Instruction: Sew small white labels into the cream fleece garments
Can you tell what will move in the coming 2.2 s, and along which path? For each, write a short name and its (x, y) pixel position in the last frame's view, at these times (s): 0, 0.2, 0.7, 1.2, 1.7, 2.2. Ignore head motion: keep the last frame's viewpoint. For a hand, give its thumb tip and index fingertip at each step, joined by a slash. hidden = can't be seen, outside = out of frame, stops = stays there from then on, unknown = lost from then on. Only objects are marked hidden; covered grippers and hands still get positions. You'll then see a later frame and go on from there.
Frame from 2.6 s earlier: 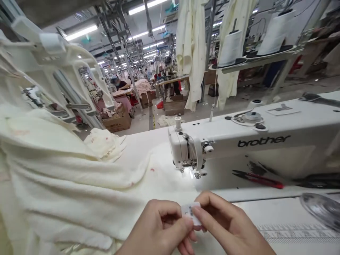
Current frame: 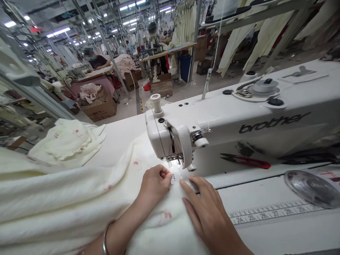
cream fleece garment: (96, 202) (97, 200) (97, 200) (98, 198) (97, 198) (94, 192)
small white label: (176, 178) (176, 178) (178, 177) (177, 177) (178, 176) (171, 168)
left hand: (169, 174)/(169, 178) (169, 174)/(169, 178) (170, 201)/(180, 184) (169, 201)/(179, 183) (169, 202)/(178, 184) (163, 192)/(172, 176)
right hand: (189, 197)/(182, 182) (189, 196)/(183, 183) (188, 196)/(182, 182) (189, 197)/(181, 182) (192, 185)/(184, 178) (189, 174)/(175, 168)

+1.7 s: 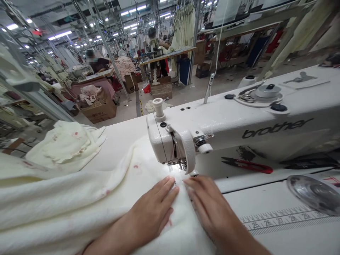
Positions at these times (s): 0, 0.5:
small white label: (178, 181) (172, 171)
left hand: (169, 208)/(179, 189) (164, 197)/(172, 180)
right hand: (193, 189)/(185, 182) (190, 179)/(176, 172)

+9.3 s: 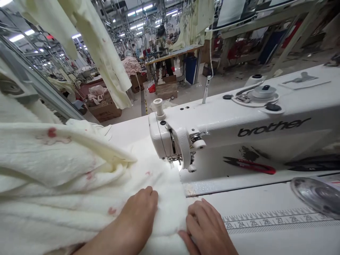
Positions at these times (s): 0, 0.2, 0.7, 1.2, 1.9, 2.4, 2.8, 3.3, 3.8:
cream fleece garment: (85, 184) (86, 185) (95, 181) (96, 185) (93, 185) (95, 185) (93, 184) (93, 183) (91, 181)
small white label: (172, 189) (173, 185) (178, 183) (177, 185) (178, 183) (178, 183) (179, 182) (179, 182) (173, 170)
left hand: (150, 199)/(154, 207) (166, 183)/(167, 189) (174, 179)/(172, 183) (172, 180)/(172, 183) (170, 201)/(176, 186) (167, 205)/(179, 188) (167, 205)/(180, 188) (165, 206)/(179, 189) (162, 195)/(172, 179)
right hand: (188, 223)/(187, 230) (186, 227)/(184, 214) (185, 204)/(183, 197) (182, 205)/(180, 185) (183, 204)/(181, 186) (183, 203)/(182, 186) (183, 204)/(182, 186) (188, 198)/(184, 183) (186, 170)/(175, 167)

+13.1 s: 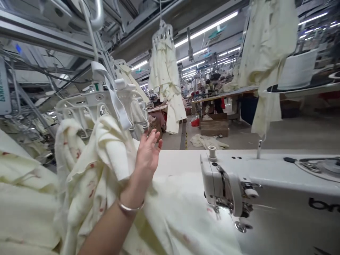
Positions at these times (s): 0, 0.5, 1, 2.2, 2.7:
cream fleece garment: (114, 188) (114, 188) (114, 188) (133, 193) (139, 199)
small white label: hidden (156, 133) outside (202, 215) (225, 239)
left hand: (155, 132)/(151, 128) (162, 141)/(161, 144) outside (198, 207)/(201, 214) (222, 231)/(218, 236)

